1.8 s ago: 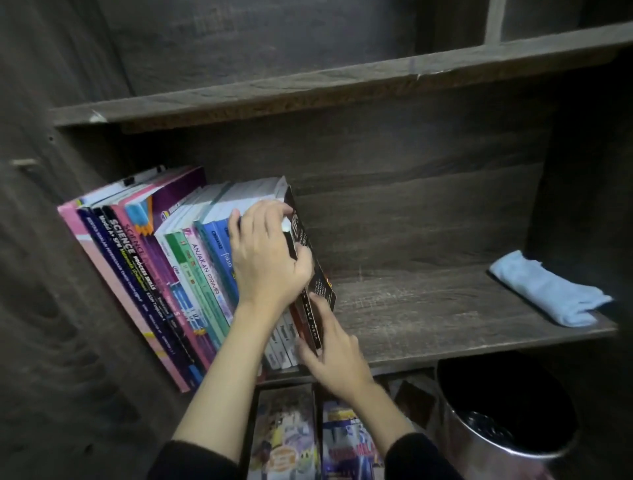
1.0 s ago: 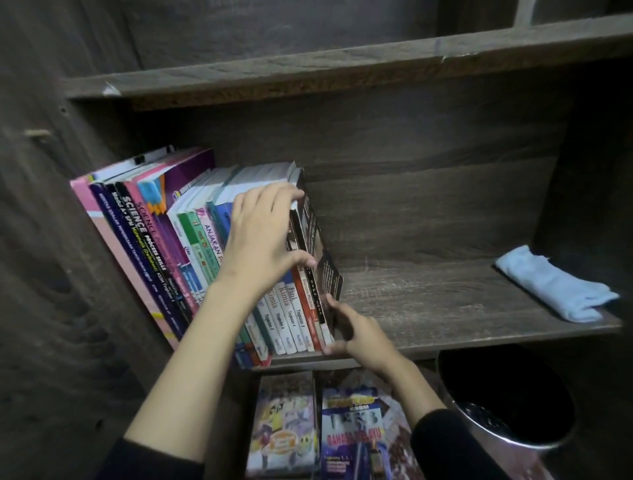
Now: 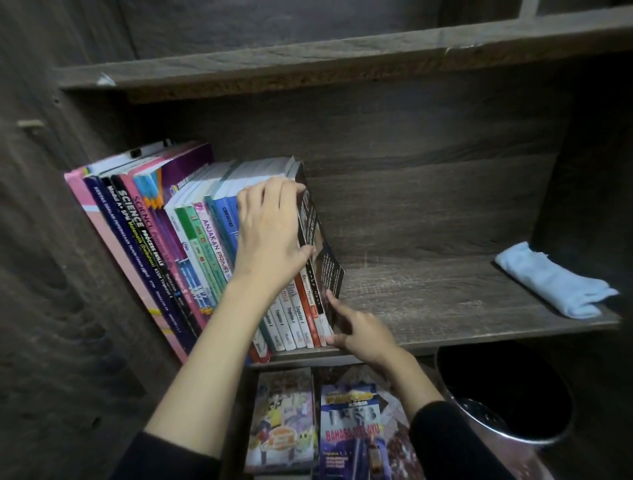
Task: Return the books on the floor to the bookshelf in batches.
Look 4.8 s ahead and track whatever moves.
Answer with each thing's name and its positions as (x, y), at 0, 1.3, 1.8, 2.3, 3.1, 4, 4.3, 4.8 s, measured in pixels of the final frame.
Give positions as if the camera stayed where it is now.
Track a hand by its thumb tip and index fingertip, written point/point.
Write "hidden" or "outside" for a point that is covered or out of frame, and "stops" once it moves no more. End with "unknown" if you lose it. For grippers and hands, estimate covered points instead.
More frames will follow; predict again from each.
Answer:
yellow and black comic book: hidden hidden hidden hidden hidden (268, 408) (274, 411) (286, 403)
pink cartoon comic book: (283, 421) (283, 421) (283, 421) (283, 421) (284, 416) (307, 418) (315, 419) (327, 413)
left hand: (315, 241)/(298, 185) (328, 233)/(301, 164) (259, 340)/(265, 337) (265, 421)/(260, 413) (262, 430)/(251, 444) (293, 429)/(266, 438) (310, 431)/(283, 443) (314, 416)/(295, 419)
right hand: (323, 337)/(326, 285) (319, 331)/(324, 274) (319, 383)/(310, 381) (322, 432)/(321, 431) (300, 439)/(304, 443) (311, 429)/(329, 437) (318, 426)/(335, 436) (325, 419)/(329, 422)

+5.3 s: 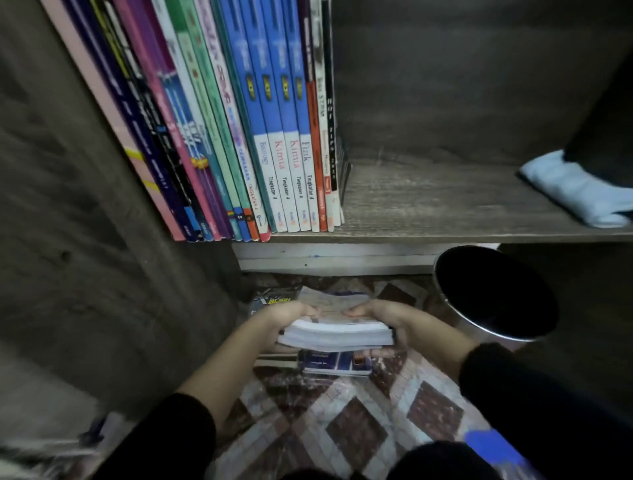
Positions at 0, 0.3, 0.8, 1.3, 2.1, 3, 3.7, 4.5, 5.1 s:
yellow and black comic book: hidden hidden hidden (391, 179) (375, 174) (390, 148) (475, 150) (489, 191) (494, 187)
red and black comic book: hidden hidden hidden hidden hidden hidden (564, 156) (439, 166) (452, 158)
pink cartoon comic book: (334, 312) (378, 314) (493, 273) (471, 183) (428, 181) (438, 167) (554, 181) hidden hidden
left hand: (319, 313)/(315, 321) (355, 306)/(343, 330) (443, 262)/(423, 301) (448, 191)/(416, 201) (416, 192)/(382, 204) (435, 171)/(424, 170) (428, 175)/(420, 176) (461, 196)/(443, 197) (458, 192)/(423, 179)
right hand: (341, 314)/(346, 329) (386, 314)/(394, 339) (521, 281)/(538, 321) (486, 199)/(503, 219) (418, 220)/(453, 163) (435, 243)/(446, 186) (480, 168)/(510, 169) (503, 201)/(584, 245) (506, 197)/(528, 207)

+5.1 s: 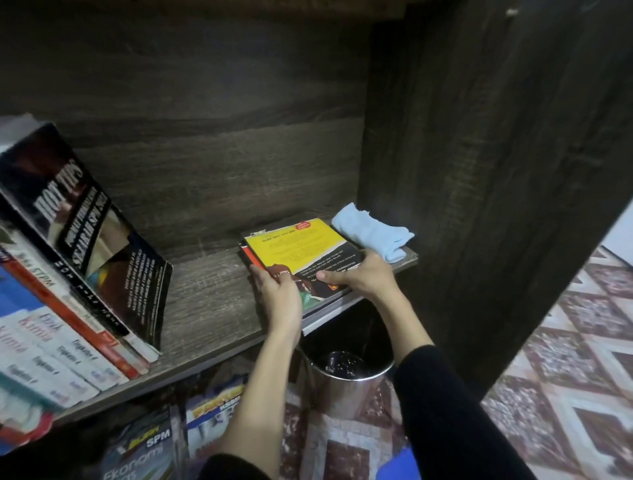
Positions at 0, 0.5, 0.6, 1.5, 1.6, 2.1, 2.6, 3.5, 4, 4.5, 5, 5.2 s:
yellow and black comic book: (305, 257) (306, 257) (305, 258) (297, 270) (296, 270) (272, 231) (173, 211) (126, 263) (132, 255) (137, 253) (132, 257) (103, 224)
red and black comic book: (249, 255) (313, 269) stops
left hand: (279, 269)/(248, 262) (284, 268)/(252, 261) (282, 268)/(252, 260) (262, 283)/(267, 277) (259, 284)/(264, 281) (220, 258)/(209, 245) (151, 195)/(86, 130) (108, 271)/(61, 212) (104, 258)/(61, 206) (102, 276)/(66, 209) (93, 274)/(68, 215) (93, 247)/(41, 181)
right hand: (307, 275)/(339, 262) (323, 259)/(350, 261) (324, 258)/(354, 259) (320, 268)/(320, 270) (318, 271)/(316, 270) (287, 241)/(301, 220) (187, 279)/(193, 243) (147, 359)/(139, 293) (169, 279)/(177, 262) (151, 254)/(157, 259) (164, 255)/(160, 267) (200, 229)/(191, 244)

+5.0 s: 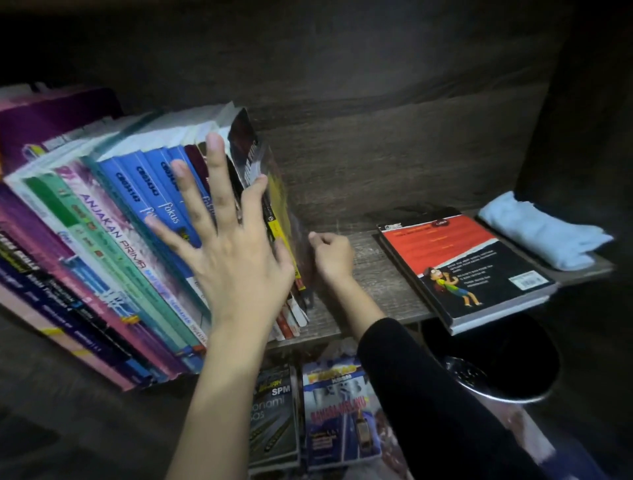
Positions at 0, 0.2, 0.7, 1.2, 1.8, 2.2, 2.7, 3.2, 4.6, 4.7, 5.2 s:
yellow and black comic book: (282, 230) (278, 197) (284, 219) stops
red and black comic book: (463, 263) (463, 263) (452, 260) (449, 257) (426, 260) (401, 209) (326, 197) (298, 239) (293, 223) stops
left hand: (273, 241)/(264, 187) (286, 217)/(262, 155) (423, 258)/(395, 261) (447, 276)/(416, 290) (395, 280)/(396, 276) (359, 243)/(360, 235) (316, 158)/(275, 127) (305, 212)/(300, 160) (275, 232)/(259, 165) (276, 233)/(260, 166) (284, 239)/(263, 156)
right hand: (309, 230)/(304, 241) (349, 208)/(338, 223) (518, 230)/(519, 240) (498, 248)/(517, 254) (464, 261)/(468, 254) (430, 226)/(444, 195) (345, 262)/(349, 211) (310, 296)/(308, 250) (302, 308)/(301, 247) (301, 308)/(303, 245) (317, 312)/(306, 245)

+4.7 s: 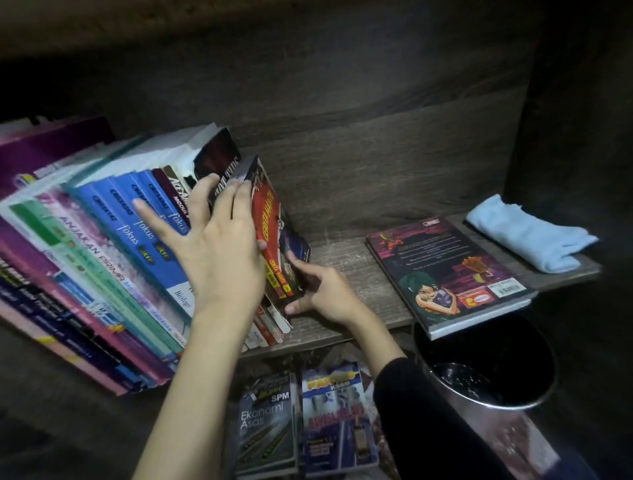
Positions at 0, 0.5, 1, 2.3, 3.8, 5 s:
red and black comic book: (275, 234) (277, 231) (266, 246) stops
dark maroon comic book: (446, 270) (446, 270) (446, 270) (432, 270) (286, 247) (286, 238)
left hand: (252, 245)/(234, 183) (259, 251)/(235, 174) (339, 236)/(345, 223) (388, 281)/(398, 279) (287, 236)/(267, 179) (267, 237)/(240, 184)
right hand: (284, 316)/(288, 255) (301, 319)/(291, 255) (441, 252)/(430, 235) (448, 277)/(465, 268) (289, 289)/(289, 245) (305, 309)/(294, 251)

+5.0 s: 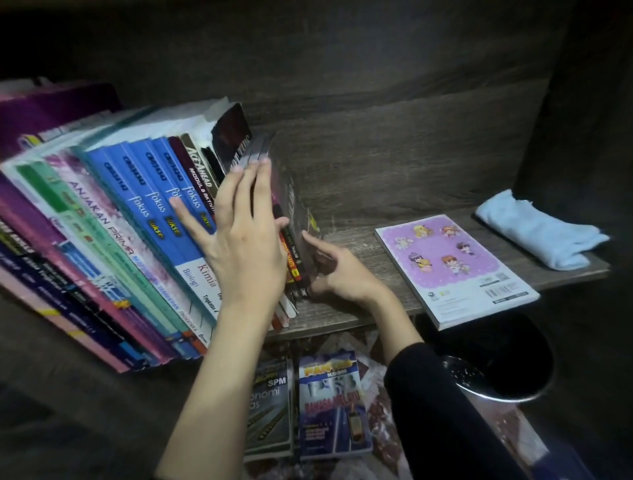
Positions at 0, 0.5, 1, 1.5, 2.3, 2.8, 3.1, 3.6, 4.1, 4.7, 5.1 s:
dark maroon comic book: (295, 223) (268, 146) stops
pink cartoon comic book: (455, 267) (455, 267) (441, 266) (441, 267) (431, 203) (377, 167) (328, 195) (307, 220) (306, 220) (306, 214) (307, 211)
left hand: (279, 219)/(255, 161) (302, 218)/(312, 156) (401, 275)/(389, 285) (414, 277)/(403, 280) (384, 250)/(381, 236) (322, 147)/(313, 113) (340, 171)/(296, 106) (309, 209)/(295, 143) (268, 210)/(281, 142) (280, 212)/(283, 157) (288, 207)/(287, 154)
right hand: (310, 295)/(301, 237) (381, 246)/(366, 221) (470, 255)/(496, 258) (462, 275)/(484, 273) (456, 234)/(476, 197) (394, 221)/(402, 183) (339, 252)/(342, 217) (300, 276)/(308, 243) (315, 295)/(312, 249) (315, 285)/(314, 242) (316, 286)/(314, 242)

